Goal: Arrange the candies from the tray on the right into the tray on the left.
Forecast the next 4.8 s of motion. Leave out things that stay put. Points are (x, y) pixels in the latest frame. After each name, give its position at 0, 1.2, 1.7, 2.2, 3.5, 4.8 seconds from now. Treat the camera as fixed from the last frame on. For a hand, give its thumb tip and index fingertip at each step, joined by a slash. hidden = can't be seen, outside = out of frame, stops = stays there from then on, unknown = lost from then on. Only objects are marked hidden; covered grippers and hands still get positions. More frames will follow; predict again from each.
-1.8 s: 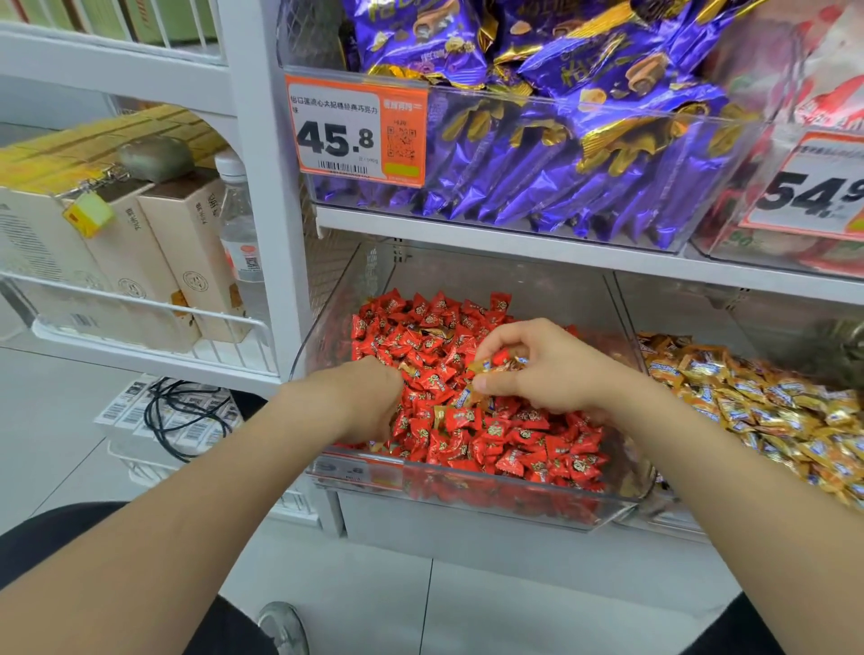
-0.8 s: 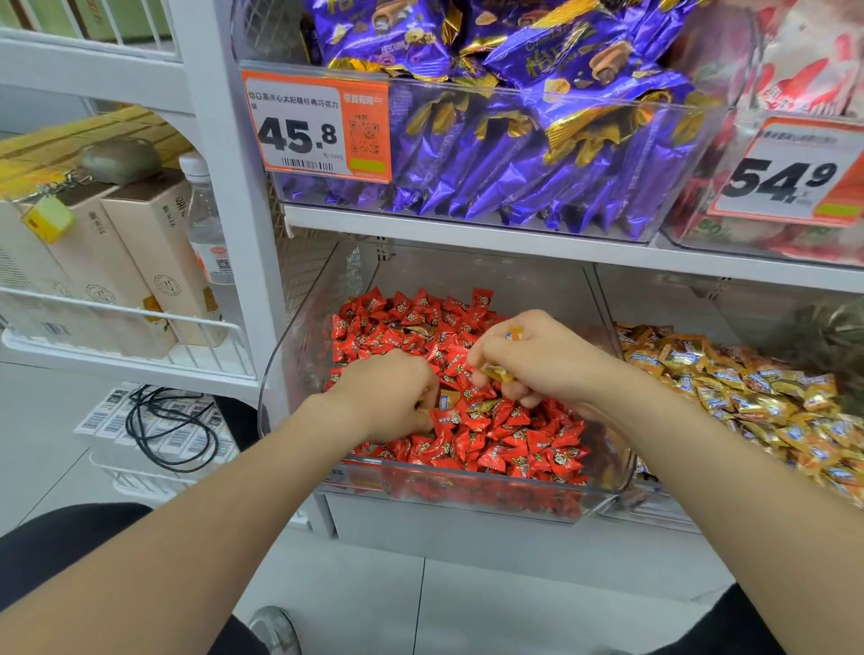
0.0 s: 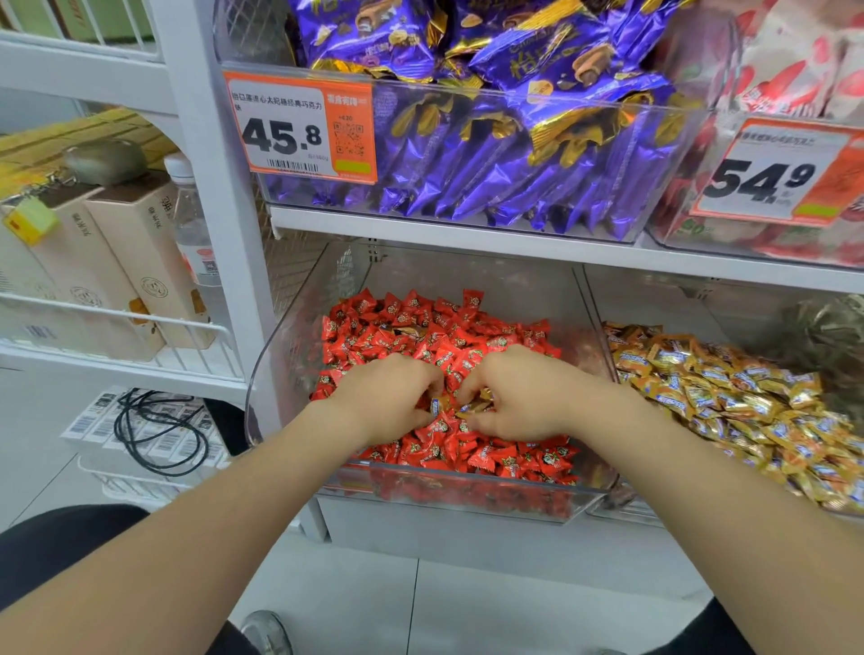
bunch of gold-wrapped candies: (479, 400) hidden hidden hidden (488, 358) (463, 361)
bunch of gold-wrapped candies: hidden hidden hidden hidden (404, 401) (413, 386)
left hand: (434, 411)/(436, 395) (447, 394)/(467, 380) (403, 335)/(383, 368) (379, 346)/(362, 349) (381, 405)/(396, 384) (410, 395)/(395, 391)
right hand: (466, 420)/(457, 403) (519, 364)/(490, 357) (454, 325)/(449, 330) (409, 346)/(388, 315) (468, 378)/(462, 366) (447, 379)/(457, 375)

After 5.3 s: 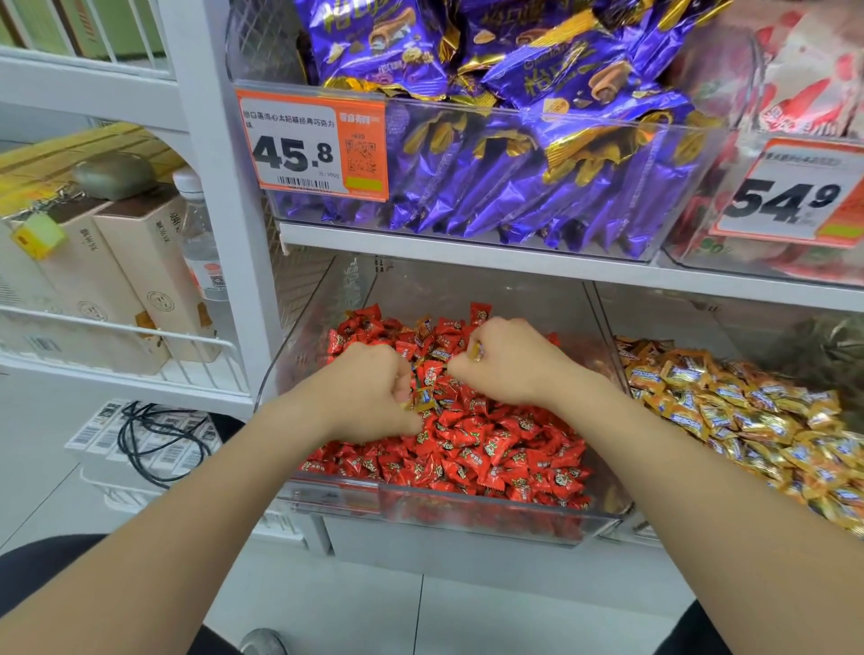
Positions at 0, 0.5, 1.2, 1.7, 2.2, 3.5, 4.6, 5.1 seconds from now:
bunch of gold-wrapped candies: (475, 350) (483, 336) (444, 394) (449, 383) (444, 374) (650, 379) hidden hidden
bunch of gold-wrapped candies: (421, 400) (424, 403) (399, 388) hidden hidden (536, 381) hidden hidden
left hand: (412, 421)/(395, 408) (422, 409)/(439, 396) (398, 403)/(418, 389) (406, 390)/(382, 393) (394, 394)/(388, 386) (602, 376)/(591, 400) (518, 389)/(494, 386) (407, 357)/(368, 309)
right hand: (458, 365)/(493, 378) (459, 341)/(487, 363) (432, 414)/(415, 390) (465, 398)/(449, 390) (420, 398)/(442, 399) (603, 362)/(598, 381) (590, 403)/(557, 392) (422, 377)/(413, 337)

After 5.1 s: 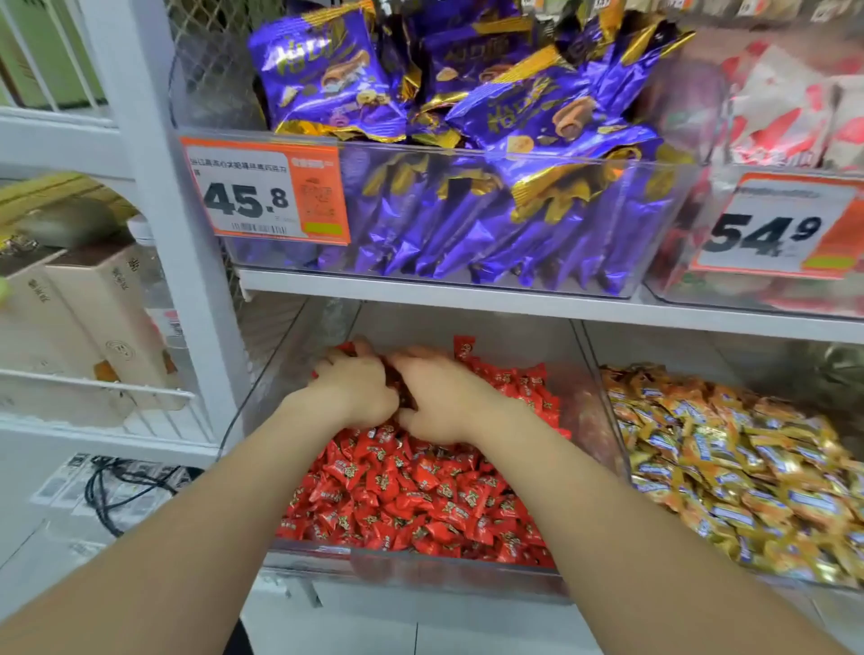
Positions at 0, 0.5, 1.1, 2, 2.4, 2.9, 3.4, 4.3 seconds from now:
handful of mixed red and gold candies: hidden hidden (396, 374) (455, 463) (464, 461) hidden hidden hidden
bunch of gold-wrapped candies: hidden hidden hidden hidden hidden (472, 430) (548, 428) hidden
left hand: (388, 395)/(348, 345) (410, 364)/(368, 360) (389, 341)/(379, 364) (423, 521)/(434, 432) (453, 522)/(449, 441) (436, 449)/(444, 437) (426, 421)/(438, 413) (420, 519)/(359, 483)
right hand: (404, 417)/(394, 374) (400, 454)/(431, 380) (374, 435)/(392, 363) (498, 513)/(442, 409) (487, 475)/(470, 431) (469, 415)/(468, 423) (514, 368)/(504, 402) (441, 500)/(454, 436)

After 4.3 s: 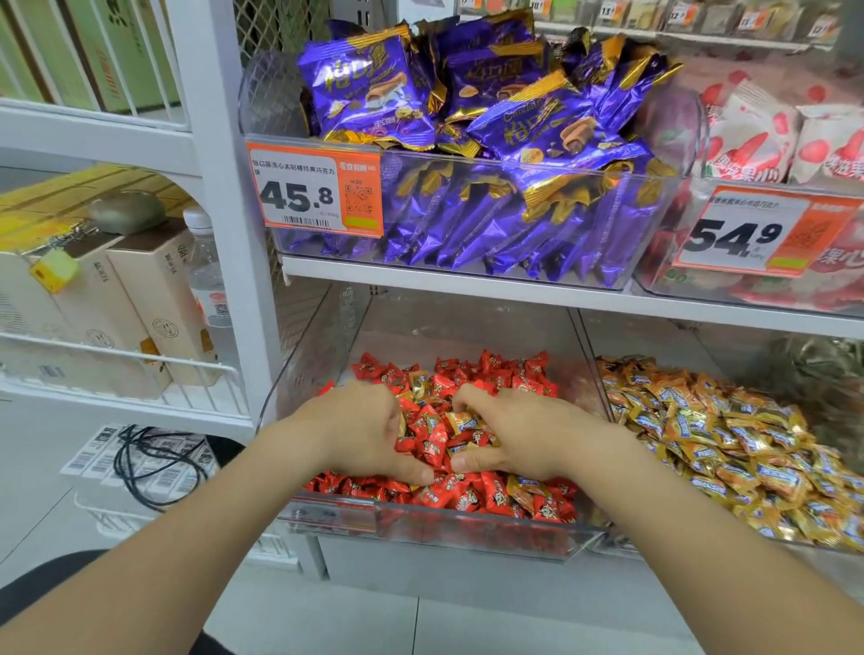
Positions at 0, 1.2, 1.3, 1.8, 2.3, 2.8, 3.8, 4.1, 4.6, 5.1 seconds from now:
bunch of gold-wrapped candies: hidden hidden hidden hidden (509, 386) (519, 396) (541, 419) (545, 460) (533, 449) (521, 417)
bunch of gold-wrapped candies: hidden hidden hidden hidden hidden hidden (464, 430) (471, 433) (478, 415) (478, 397)
left hand: (433, 481)/(378, 451) (397, 404)/(382, 414) (395, 410)/(381, 421) (393, 450)/(397, 411) (408, 401)/(392, 405) (461, 426)/(431, 407) (472, 462)/(460, 431) (464, 453)/(451, 441) (469, 429)/(450, 426) (478, 402)/(492, 409)
right hand: (451, 467)/(462, 413) (498, 389)/(471, 400) (463, 417)/(455, 410) (458, 406)/(489, 418) (479, 386)/(480, 391) (480, 395)/(518, 428) (520, 418)/(489, 432) (525, 491)/(531, 487) (525, 468)/(563, 457) (506, 410)/(550, 432)

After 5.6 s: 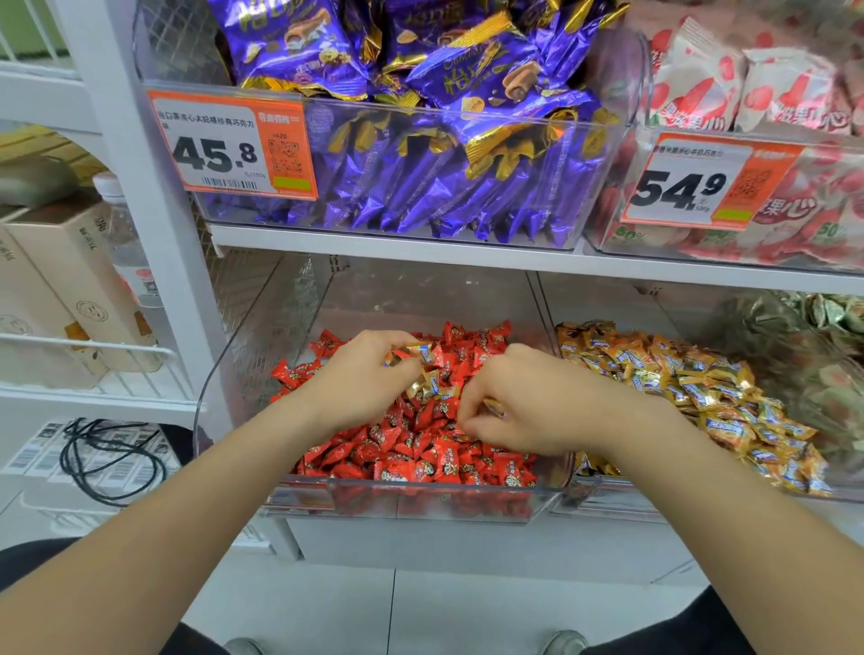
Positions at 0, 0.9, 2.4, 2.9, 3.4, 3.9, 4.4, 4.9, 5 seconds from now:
bunch of gold-wrapped candies: (489, 406) (646, 330) hidden hidden hidden hidden hidden hidden hidden
bunch of gold-wrapped candies: (410, 357) (506, 366) hidden hidden hidden hidden hidden hidden hidden
few gold-wrapped candies: hidden hidden hidden (521, 409) hidden hidden hidden hidden (399, 344)
few gold-wrapped candies: hidden hidden (437, 397) (430, 392) (402, 384) hidden hidden hidden hidden
left hand: (415, 357)/(434, 354) (519, 362)/(538, 359) (401, 402)/(443, 374) (431, 409)/(443, 379) (405, 394)/(420, 389) (365, 347)/(377, 356) (381, 351)/(370, 357) (353, 369)/(370, 341) (362, 381)/(378, 354)
right hand: (468, 419)/(466, 431) (638, 312)/(627, 336) (559, 486)/(522, 500) (508, 420)/(484, 423) (458, 385)/(431, 383) (455, 331)/(480, 363) (424, 367)/(408, 361) (407, 384)/(398, 365) (398, 362)/(396, 338)

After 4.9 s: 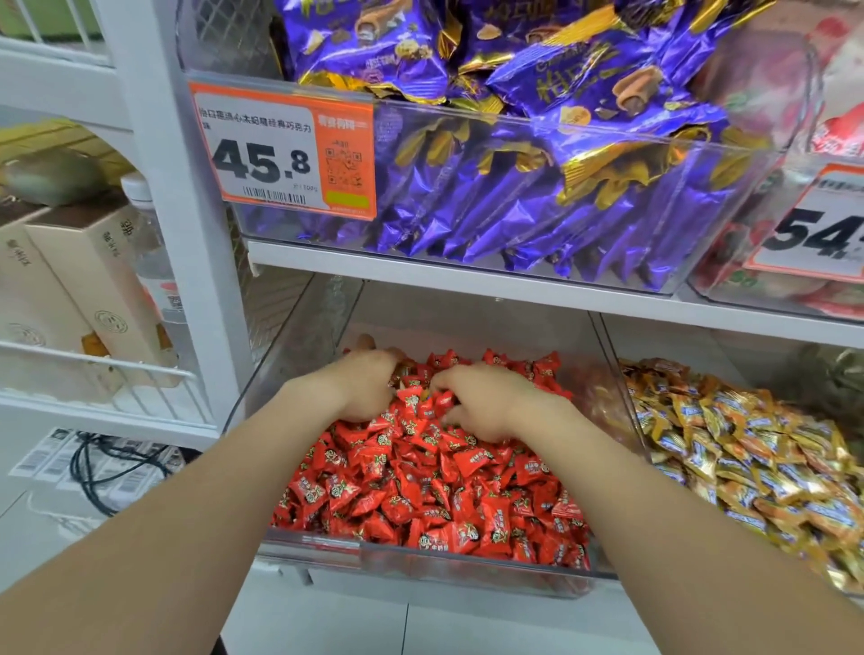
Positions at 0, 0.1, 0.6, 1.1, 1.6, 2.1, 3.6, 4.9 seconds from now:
few gold-wrapped candies: hidden (437, 372) (478, 383) (490, 383) (488, 446) (670, 389) hidden hidden
few gold-wrapped candies: hidden hidden (416, 364) (427, 407) (457, 398) (556, 428) hidden hidden
red-wrapped candy: hidden hidden (500, 367) (519, 374) (510, 435) hidden hidden hidden
handful of mostly red candies: hidden hidden hidden hidden hidden hidden (408, 412) (447, 407)
left hand: (384, 395)/(402, 363) (393, 410)/(411, 378) (438, 378)/(405, 392) (457, 376)/(454, 400) (520, 414)/(502, 417) (612, 449)/(599, 450) (396, 412)/(364, 417) (418, 481)/(431, 405)
right hand: (443, 417)/(433, 394) (436, 393)/(433, 365) (466, 385)/(466, 387) (475, 403)/(490, 414) (501, 467)/(544, 469) (653, 400)/(706, 459) (425, 431)/(418, 404) (469, 484)/(440, 377)

